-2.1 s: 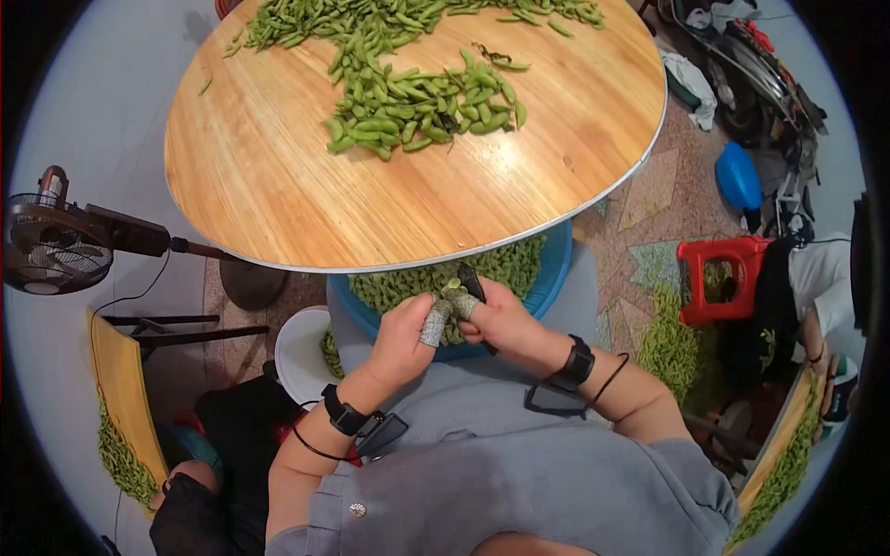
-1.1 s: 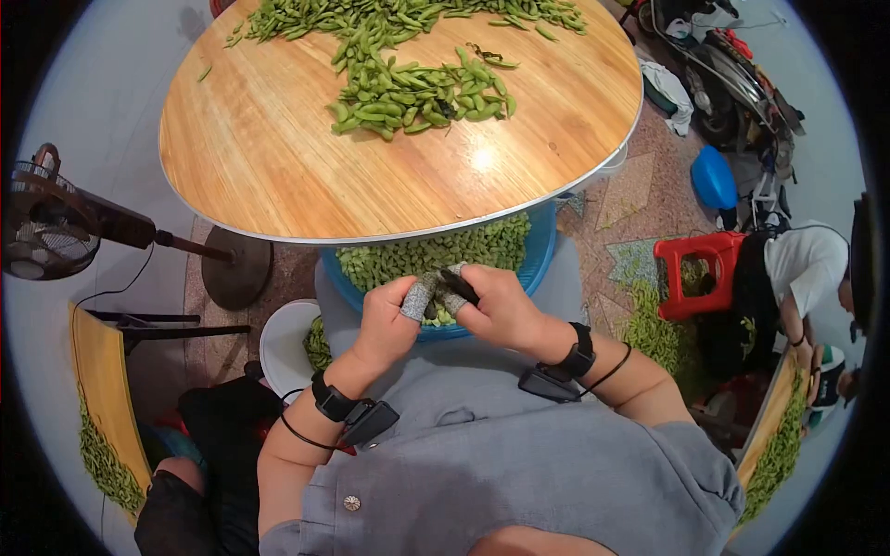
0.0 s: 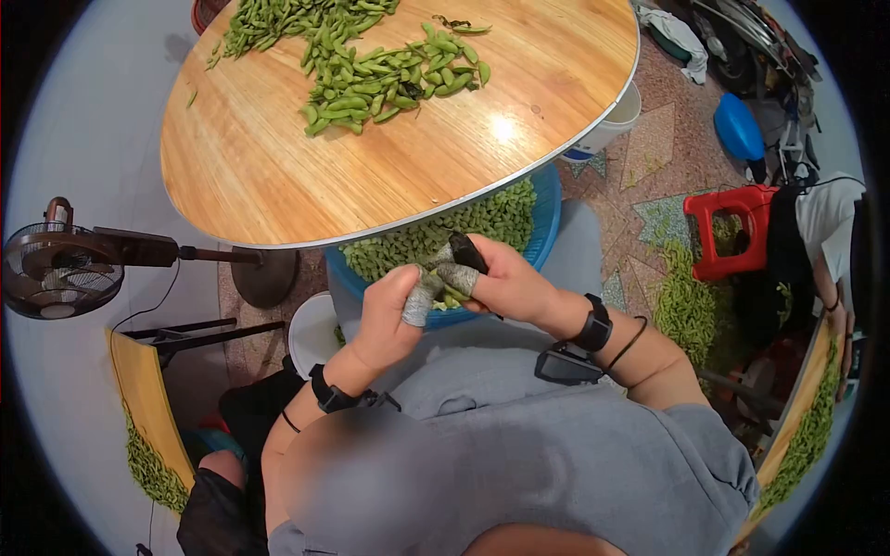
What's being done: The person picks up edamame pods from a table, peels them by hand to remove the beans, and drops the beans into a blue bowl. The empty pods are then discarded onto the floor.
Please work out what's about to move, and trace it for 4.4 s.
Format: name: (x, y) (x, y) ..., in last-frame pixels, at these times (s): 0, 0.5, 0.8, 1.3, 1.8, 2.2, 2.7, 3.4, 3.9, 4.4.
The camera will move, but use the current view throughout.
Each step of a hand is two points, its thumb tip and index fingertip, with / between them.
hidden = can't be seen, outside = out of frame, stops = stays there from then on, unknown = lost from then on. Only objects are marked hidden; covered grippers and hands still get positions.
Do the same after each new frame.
small black cutting tool: (467, 253) (455, 262) (453, 244) (457, 250) (465, 240) (458, 246) (447, 261) (538, 241) (575, 104) (457, 59)
green edamame pod: (449, 293) (412, 296) (416, 276) (441, 287) (441, 289) hidden hidden hidden hidden hidden
green edamame pod: hidden hidden hidden hidden (443, 257) (437, 265) (427, 287) (390, 276) hidden hidden
left hand: (436, 294)/(428, 293) (394, 269)/(422, 280) (415, 263)/(436, 275) (429, 289)/(423, 287) (418, 290)/(421, 295) (315, 346)/(300, 350) (418, 302)/(414, 286) (405, 274)/(407, 270) (324, 322)/(322, 304) (355, 284)/(355, 255)
right hand: (444, 274)/(437, 271) (432, 287)/(421, 263) (434, 262)/(421, 247) (440, 261)/(435, 267) (453, 247)/(444, 257) (446, 258)/(442, 268) (436, 281)/(436, 292) (523, 262)/(519, 251) (562, 114)/(568, 107) (455, 79)/(452, 63)

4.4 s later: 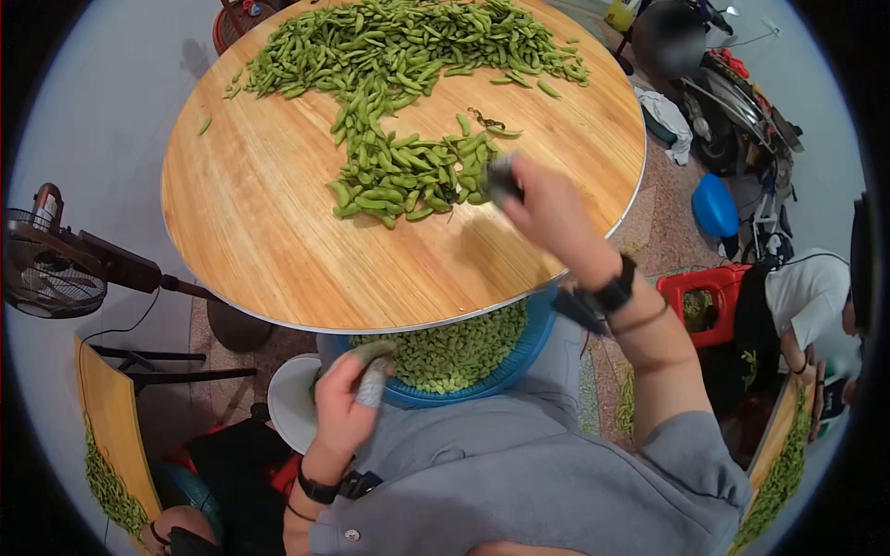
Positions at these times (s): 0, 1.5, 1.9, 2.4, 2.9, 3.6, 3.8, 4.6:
small black cutting tool: (503, 178) (477, 344) (472, 348) (463, 364) (453, 371) (458, 360) (465, 353) (494, 251)
green edamame pod: hidden (454, 342) (446, 341) (471, 378) (448, 386) (443, 379) (398, 372) hidden
left hand: (383, 378)/(384, 352) (447, 356)/(450, 361) (439, 360)/(435, 352) (442, 391)/(456, 380) (433, 387)/(445, 384) (436, 400)/(440, 391) (381, 392)/(390, 383) (434, 325)/(447, 310)
right hand: (499, 198)/(498, 181) (483, 366)/(455, 349) (472, 368)/(448, 347) (467, 387)/(470, 359) (466, 379)/(460, 362) (457, 371)/(458, 356) (474, 361)/(468, 345) (463, 267)/(460, 254)

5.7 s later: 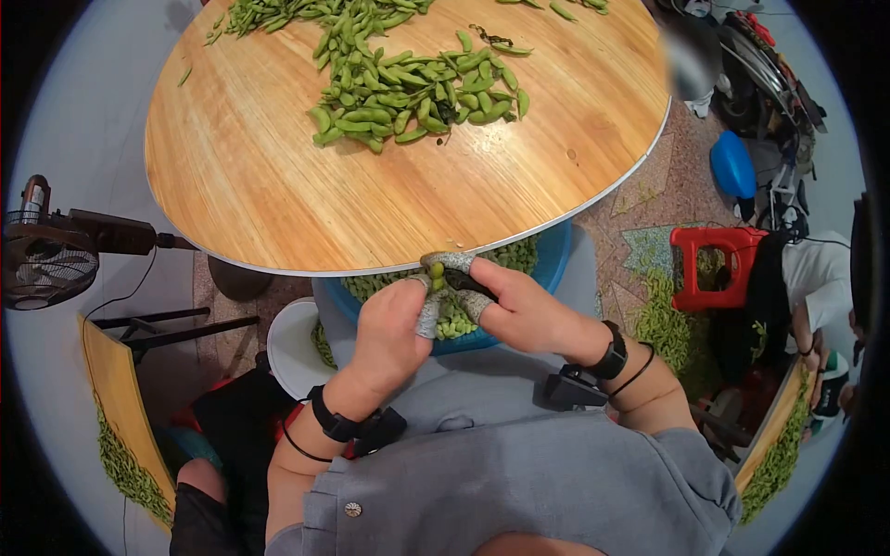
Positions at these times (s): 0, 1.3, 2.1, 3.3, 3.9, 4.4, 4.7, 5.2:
small black cutting tool: (466, 282) (465, 294) (507, 163) (503, 96) (480, 239) (478, 289) (470, 293) (466, 303)
green edamame pod: (437, 275) (454, 319) hidden hidden hidden hidden hidden hidden
green edamame pod: hidden hidden hidden hidden (450, 282) (441, 272) (440, 287) (439, 298)
left hand: (437, 300)/(427, 294) (432, 332)/(444, 334) (304, 371)/(301, 360) (451, 315)/(450, 310) (445, 295)/(451, 280) (439, 304)/(440, 294) (432, 318)/(424, 309) (432, 310)/(422, 304)
right hand: (476, 296)/(449, 264) (461, 317)/(460, 290) (500, 177)/(514, 164) (502, 118)/(523, 115) (468, 260)/(462, 247) (487, 314)/(462, 282) (477, 318)/(445, 297) (467, 325)/(443, 301)

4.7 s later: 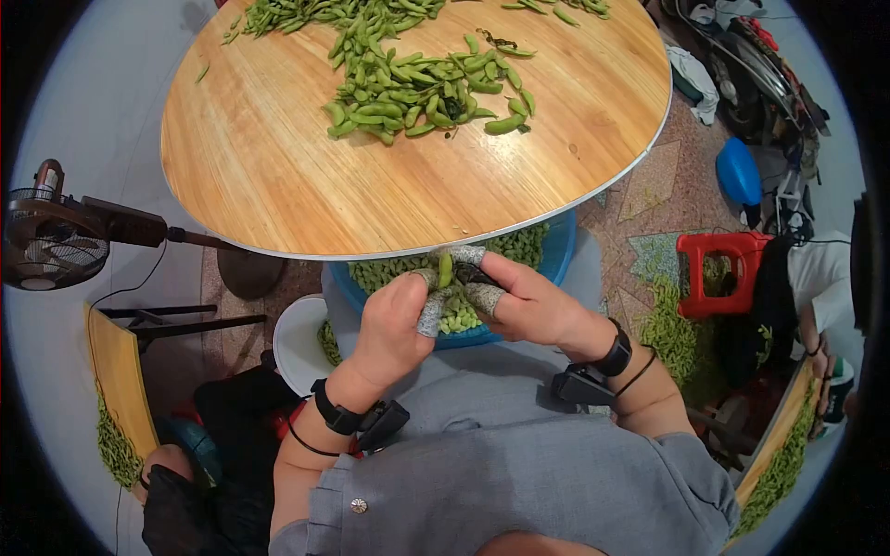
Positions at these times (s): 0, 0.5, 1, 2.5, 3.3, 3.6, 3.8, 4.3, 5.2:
small black cutting tool: (474, 275) (471, 287) (478, 282) (490, 272) (491, 118) (487, 117) (489, 121) (496, 241) (477, 288)
green edamame pod: (445, 270) (445, 281) (461, 324) (437, 303) (356, 330) hidden hidden hidden hidden
green edamame pod: (505, 125) (505, 125) (505, 125) (505, 125) hidden hidden hidden (455, 264) (449, 288)
left hand: (437, 300)/(429, 291) (437, 292)/(427, 288) (440, 311)/(449, 322) (419, 297)/(425, 317) (349, 342)/(352, 343) (312, 362)/(291, 357) (351, 344)/(340, 336) (452, 294)/(461, 299) (453, 309)/(443, 311)
right hand: (481, 300)/(450, 280) (471, 308)/(448, 285) (457, 298)/(458, 299) (474, 288)/(475, 278) (484, 132)/(494, 119) (492, 130)/(499, 117) (496, 134)/(503, 123) (487, 261)/(472, 232) (485, 317)/(450, 291)

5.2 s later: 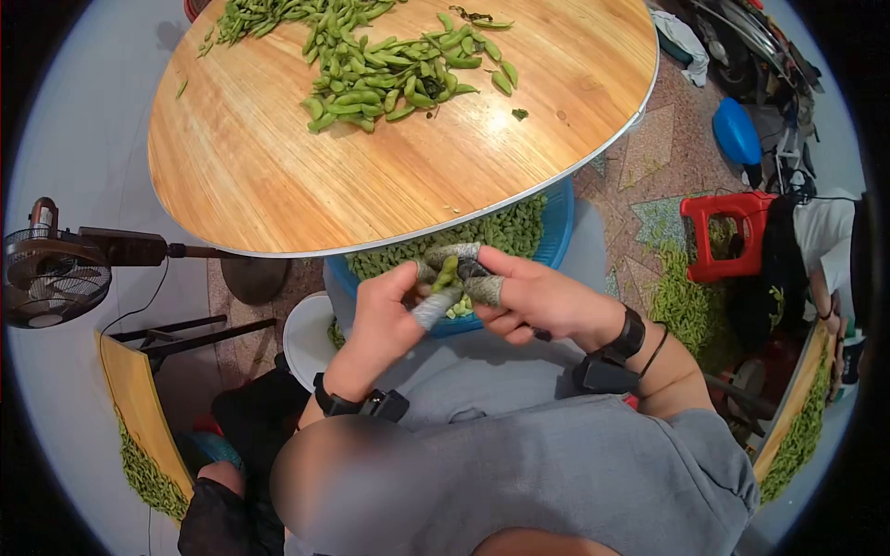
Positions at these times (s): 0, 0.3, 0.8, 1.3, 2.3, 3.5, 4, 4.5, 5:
small black cutting tool: (473, 268) (473, 268) (467, 261) (467, 268) (486, 242) (466, 263) (462, 266) (468, 262) (475, 262)
green edamame pod: (446, 271) (442, 264) (460, 292) (444, 294) (385, 287) hidden hidden hidden hidden
green edamame pod: (502, 82) (502, 82) (502, 82) (502, 82) (502, 82) (442, 256) (443, 267) (433, 255) (451, 297)
left hand: (451, 292)/(441, 295) (444, 286)/(440, 289) (434, 310)/(441, 305) (428, 308)/(437, 310) (375, 302)/(366, 300) (437, 276)/(436, 272) (436, 277)/(439, 287) (428, 274)/(420, 269) (441, 297)/(442, 287)
right hand: (484, 298)/(445, 274) (486, 293)/(453, 268) (471, 289)/(483, 262) (459, 284)/(459, 263) (486, 258)/(482, 239) (482, 285)/(445, 253) (472, 288)/(435, 265) (474, 288)/(447, 269) (463, 284)/(468, 269)

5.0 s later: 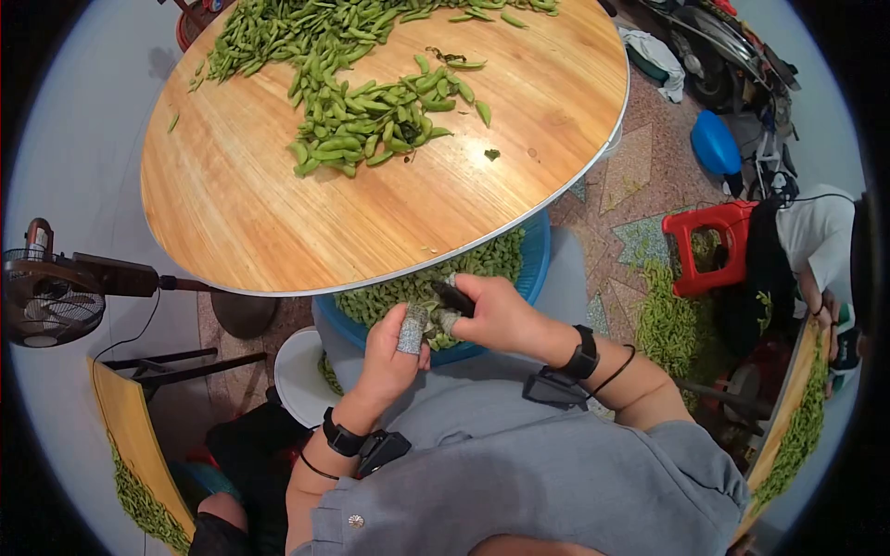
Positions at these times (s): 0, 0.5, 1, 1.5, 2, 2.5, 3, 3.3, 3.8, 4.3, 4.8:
small black cutting tool: (453, 297) (496, 97) (502, 107) (478, 118) (476, 260) (469, 295) (464, 297) (452, 307) (457, 305) (468, 300) (335, 249)
green edamame pod: (484, 113) (480, 118) (476, 123) (463, 202) (445, 302) (429, 290) (435, 293) (423, 306) (426, 301) (427, 314) (351, 334)
left hand: (423, 332)/(424, 322) (307, 393)/(298, 386) (456, 315)/(453, 301) (447, 314)/(444, 305) (430, 298)/(455, 294) (423, 310)/(434, 311) (424, 311)/(427, 298) (405, 313)/(423, 318) (415, 314)/(419, 313) (406, 337)/(409, 325) (347, 348)/(356, 341)
right hand: (443, 319)/(447, 305) (490, 112)/(505, 107) (490, 127)/(506, 121) (476, 135)/(492, 126) (456, 284)/(445, 281) (470, 314)/(447, 291) (469, 320)/(439, 294) (462, 325)/(426, 305) (460, 323)/(434, 307) (472, 313)/(469, 295) (342, 262)/(330, 229)

